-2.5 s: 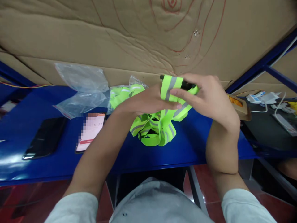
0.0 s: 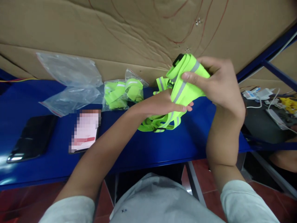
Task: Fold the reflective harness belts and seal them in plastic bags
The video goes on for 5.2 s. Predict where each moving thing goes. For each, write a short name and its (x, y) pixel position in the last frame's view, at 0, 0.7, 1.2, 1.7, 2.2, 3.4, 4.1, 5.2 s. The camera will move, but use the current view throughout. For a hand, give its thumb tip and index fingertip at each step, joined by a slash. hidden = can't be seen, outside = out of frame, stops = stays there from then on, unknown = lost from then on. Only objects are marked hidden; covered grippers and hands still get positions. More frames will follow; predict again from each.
neon green reflective harness belt: (182, 90) (170, 98) (164, 93) (178, 93) (183, 103) (166, 137) (168, 124) (165, 123)
left hand: (190, 111)/(192, 105) (187, 115)/(187, 115) (180, 110)/(180, 102) (183, 113)/(191, 105) (187, 130)/(194, 127) (176, 147)/(179, 138) (173, 127)/(179, 124) (170, 135)/(170, 126)

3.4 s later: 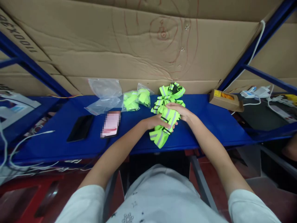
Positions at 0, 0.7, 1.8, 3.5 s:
neon green reflective harness belt: (166, 123) (166, 112) (165, 113) (162, 103)
left hand: (172, 126)/(176, 123) (169, 112)/(175, 113) (169, 122)/(170, 117) (165, 100)/(160, 96)
right hand: (164, 103)/(166, 107) (164, 104)/(164, 90) (171, 100)/(171, 103) (170, 105)/(162, 100)

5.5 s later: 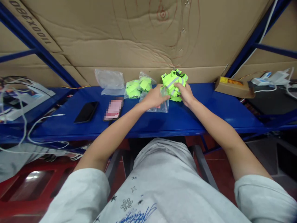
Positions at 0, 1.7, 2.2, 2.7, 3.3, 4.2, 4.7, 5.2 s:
neon green reflective harness belt: hidden (170, 97) (167, 97) (165, 96) (174, 92) (169, 99) (168, 95) (167, 92)
clear plastic zip bag: (158, 102) (149, 107) (147, 104) (142, 106) (150, 105) stops
left hand: (168, 97)/(163, 87) (168, 112)/(167, 84) (167, 110)/(167, 85) (164, 111)/(161, 86) (162, 118)/(162, 87) (170, 115)/(170, 86) (172, 112)/(164, 77) unknown

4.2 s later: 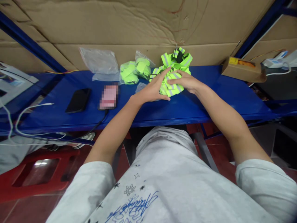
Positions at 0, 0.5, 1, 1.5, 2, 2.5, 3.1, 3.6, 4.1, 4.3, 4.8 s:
neon green reflective harness belt: (171, 84) (169, 79) (169, 75) (168, 82) (167, 84) (166, 84) (165, 84) (161, 80) (160, 78) (154, 86) (149, 84)
clear plastic zip bag: (148, 90) (150, 88) (149, 88) (148, 88) (147, 86) (147, 88) (149, 84) (153, 80) (158, 78) (155, 83) (150, 81)
left hand: (172, 103)/(173, 67) (174, 98)/(166, 55) unknown
right hand: (167, 82)/(168, 76) (163, 82)/(166, 66) (164, 73)/(171, 62) (161, 87)/(163, 72) (163, 89)/(165, 78) (164, 91)/(163, 79) (163, 89)/(163, 83) (165, 81)/(165, 82) (169, 65)/(168, 75) (167, 79)/(164, 77) (168, 71)/(173, 79)

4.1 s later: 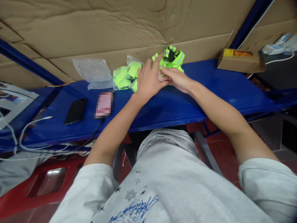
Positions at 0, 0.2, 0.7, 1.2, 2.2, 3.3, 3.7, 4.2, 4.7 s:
neon green reflective harness belt: (151, 81) (145, 89) (140, 88) (137, 88) (141, 85) (145, 88) (146, 89) (149, 90) (150, 91)
clear plastic zip bag: (148, 81) (146, 86) (140, 85) (137, 85) (142, 83) (145, 85) (146, 86) (148, 88) (150, 89)
left hand: (170, 83)/(162, 54) (162, 85)/(157, 51) (144, 65)/(147, 71) (134, 58)/(142, 70) (136, 56)/(136, 65) (150, 69)/(151, 68) (152, 71)/(153, 70) (156, 72)/(156, 67) (155, 69)/(155, 73)
right hand: (156, 67)/(159, 77) (156, 82)/(155, 79) (157, 73)/(164, 79) (153, 78)/(157, 75) (157, 75)/(161, 78) (159, 77)/(161, 78) (159, 79)/(162, 79) (156, 76)/(160, 78) (155, 75)/(159, 79)

